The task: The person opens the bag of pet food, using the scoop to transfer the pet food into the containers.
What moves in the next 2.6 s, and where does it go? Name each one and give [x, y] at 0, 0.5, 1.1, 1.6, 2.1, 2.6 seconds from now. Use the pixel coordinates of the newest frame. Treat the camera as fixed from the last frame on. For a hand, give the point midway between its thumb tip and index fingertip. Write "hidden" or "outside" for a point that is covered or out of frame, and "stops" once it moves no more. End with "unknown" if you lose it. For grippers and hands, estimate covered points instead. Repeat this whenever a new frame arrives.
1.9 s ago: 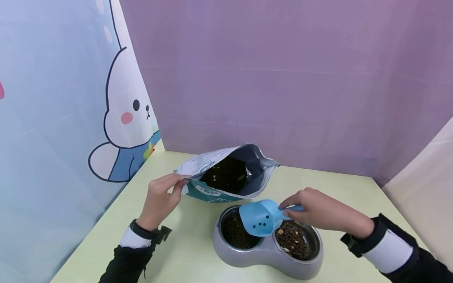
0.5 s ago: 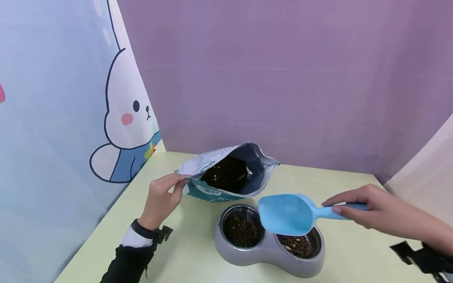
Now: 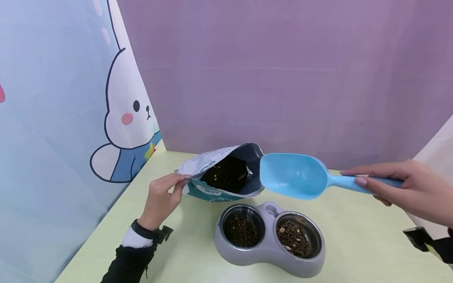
blue plastic scoop: [311, 178] [283, 172] [268, 170] [255, 169] [244, 170] [235, 173]
right hand: [353, 177] [314, 174] [288, 173] [270, 178] [255, 176] [241, 175]

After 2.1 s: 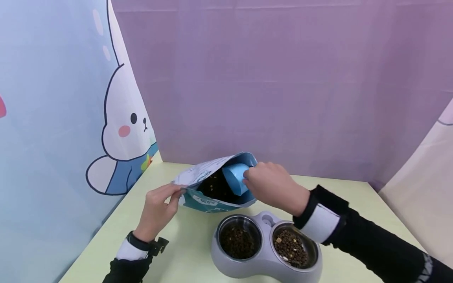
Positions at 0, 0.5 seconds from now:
blue plastic scoop: [239, 178] [231, 182]
right hand: [250, 184] [237, 183]

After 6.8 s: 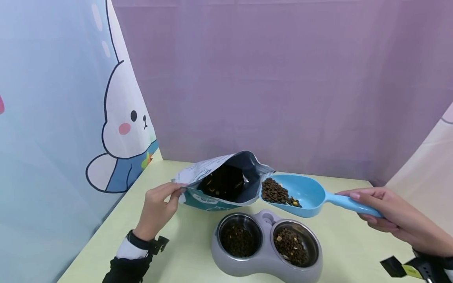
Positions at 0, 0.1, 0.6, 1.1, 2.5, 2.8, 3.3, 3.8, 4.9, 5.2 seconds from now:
blue plastic scoop: [311, 197] [316, 199] [330, 226] [336, 235] [339, 235] [342, 236] [343, 237] [325, 234] [276, 222] [275, 220]
right hand: [344, 196] [349, 200] [363, 226] [365, 232] [363, 230] [365, 229] [366, 230] [352, 227] [291, 214] [288, 212]

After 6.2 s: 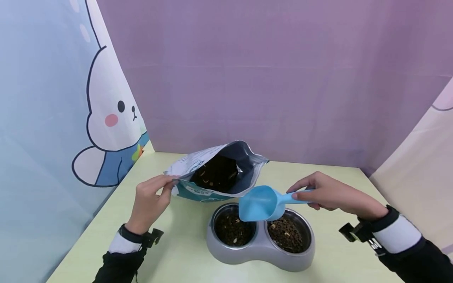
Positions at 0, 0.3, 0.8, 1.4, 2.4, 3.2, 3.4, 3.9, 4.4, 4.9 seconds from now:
blue plastic scoop: [270, 203] [282, 196] [305, 188] [322, 194] [324, 201] [322, 206] [321, 206] [321, 209] [320, 214] [320, 214]
right hand: [290, 197] [307, 194] [330, 194] [345, 204] [343, 221] [335, 226] [334, 228] [333, 232] stops

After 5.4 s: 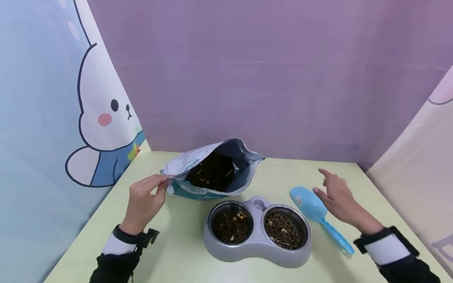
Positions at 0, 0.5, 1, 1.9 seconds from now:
left hand: [169, 182] [170, 182] [177, 182] [169, 161]
right hand: [315, 180] [260, 164] [254, 163] [258, 147]

